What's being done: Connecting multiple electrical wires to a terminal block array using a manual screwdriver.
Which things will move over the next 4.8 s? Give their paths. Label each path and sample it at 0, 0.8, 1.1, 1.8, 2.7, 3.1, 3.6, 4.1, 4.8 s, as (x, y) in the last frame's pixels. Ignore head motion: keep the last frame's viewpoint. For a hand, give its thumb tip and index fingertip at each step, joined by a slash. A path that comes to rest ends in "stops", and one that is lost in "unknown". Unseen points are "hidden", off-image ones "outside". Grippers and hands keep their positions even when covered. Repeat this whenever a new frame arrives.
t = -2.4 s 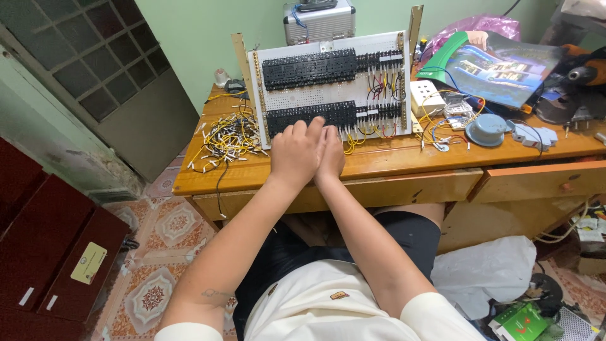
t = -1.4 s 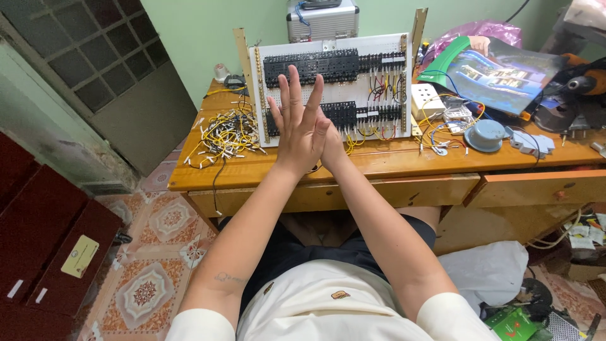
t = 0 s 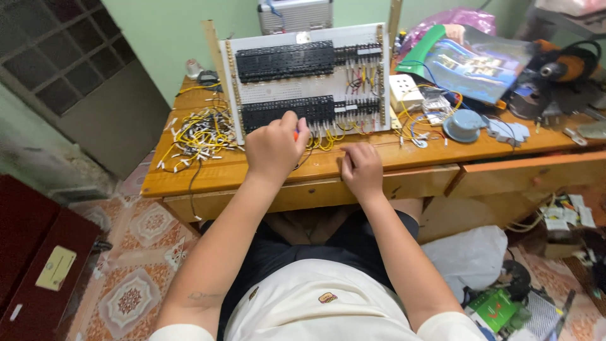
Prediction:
orange and blue screwdriver: (295, 135) (190, 137) (215, 130) (204, 128) (202, 128) (174, 131) (181, 131) (196, 131) (206, 134)
left hand: (304, 124)/(292, 134) (203, 137)/(198, 128) (215, 141)/(211, 127) (213, 136)/(207, 134) (214, 137)/(206, 128) (193, 131)/(183, 125) (203, 133)/(193, 125) (216, 140)/(206, 128) (220, 144)/(215, 136)

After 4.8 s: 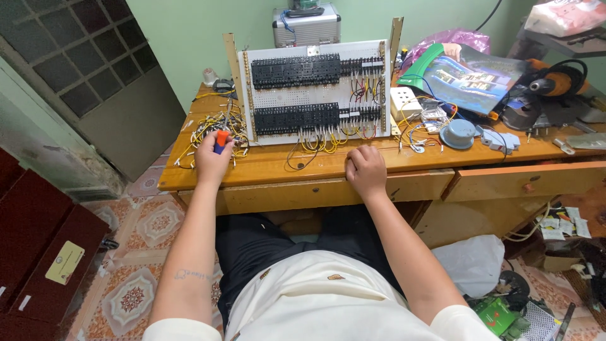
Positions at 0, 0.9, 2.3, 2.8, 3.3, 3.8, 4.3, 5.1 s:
orange and blue screwdriver: (223, 135) (284, 133) (304, 222) (298, 223) (288, 220) (302, 134) (306, 137) (301, 133)
short yellow wire with white ferrules: hidden (299, 136) (323, 240) (314, 248) (324, 235) (324, 155) (324, 160) (323, 160)
left hand: (234, 145)/(230, 137) (302, 144)/(300, 136) (318, 232)/(316, 232) (313, 229)/(310, 230) (307, 225)/(304, 224) (318, 139)/(315, 139) stops
right hand: (353, 158)/(349, 159) (333, 152)/(327, 146) (326, 226)/(318, 226) (320, 236)/(310, 237) (345, 219)/(342, 213) (340, 141)/(332, 140) (335, 141)/(331, 138) (332, 140)/(334, 137)

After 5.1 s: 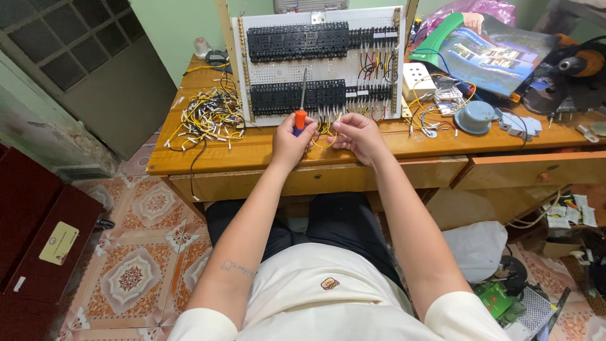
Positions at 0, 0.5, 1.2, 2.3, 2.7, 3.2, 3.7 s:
orange and blue screwdriver: (300, 117) (293, 117) (276, 108) (307, 101) hidden hidden hidden
short yellow wire with white ferrules: (323, 147) (323, 133) (301, 141) (302, 145) hidden hidden hidden
left hand: (316, 124)/(312, 123) (308, 120)/(303, 118) (278, 122)/(271, 108) (309, 103)/(311, 92) (324, 127)/(328, 123) (322, 111)/(325, 91) (322, 113)/(336, 70)
right hand: (334, 124)/(335, 121) (337, 107)/(336, 107) (316, 119)/(316, 118) (315, 118)/(314, 118) (322, 123)/(318, 119) (319, 120)/(315, 122) (316, 115)/(315, 118)

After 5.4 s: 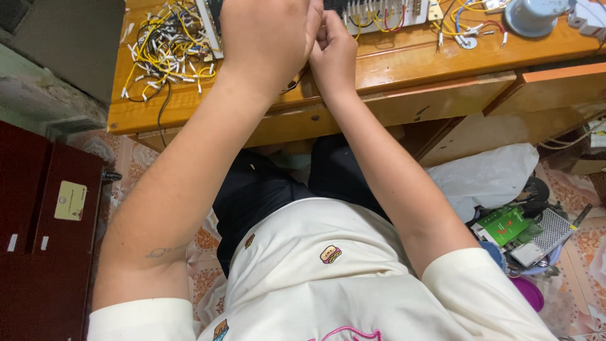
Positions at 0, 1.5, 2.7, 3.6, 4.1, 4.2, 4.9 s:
right hand: (307, 28)/(320, 44) (303, 47)/(304, 51) (272, 66)/(277, 65) (290, 51)/(291, 55) (285, 49)/(287, 54) (279, 48)/(283, 52) (290, 39)/(292, 63)

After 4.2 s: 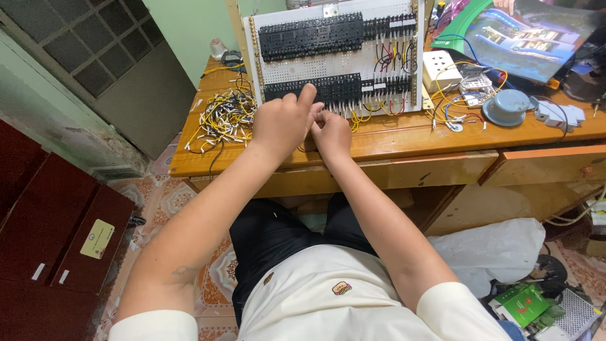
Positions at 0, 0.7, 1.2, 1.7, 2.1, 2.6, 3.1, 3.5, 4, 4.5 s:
left hand: (315, 105)/(311, 89) (325, 108)/(318, 75) (322, 104)/(316, 67) (323, 107)/(322, 66) (318, 109)/(322, 66) (324, 102)/(316, 89) (327, 103)/(316, 78) (314, 106)/(313, 62) (324, 107)/(319, 63) (321, 102)/(316, 73)

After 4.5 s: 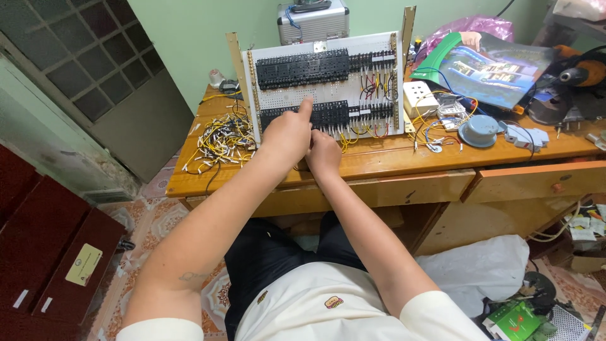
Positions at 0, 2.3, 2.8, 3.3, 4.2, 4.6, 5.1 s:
orange and blue screwdriver: hidden hidden (201, 300) (261, 280) (272, 267) (295, 257) (299, 269)
short yellow wire with white ferrules: hidden hidden hidden hidden (290, 207) (322, 215) (324, 237)
right hand: (308, 143)/(310, 146) (234, 167)/(230, 161) (242, 145)/(244, 147) (202, 155)/(200, 143) (294, 186)/(294, 169) (334, 195)/(341, 177) (324, 220)/(325, 194)

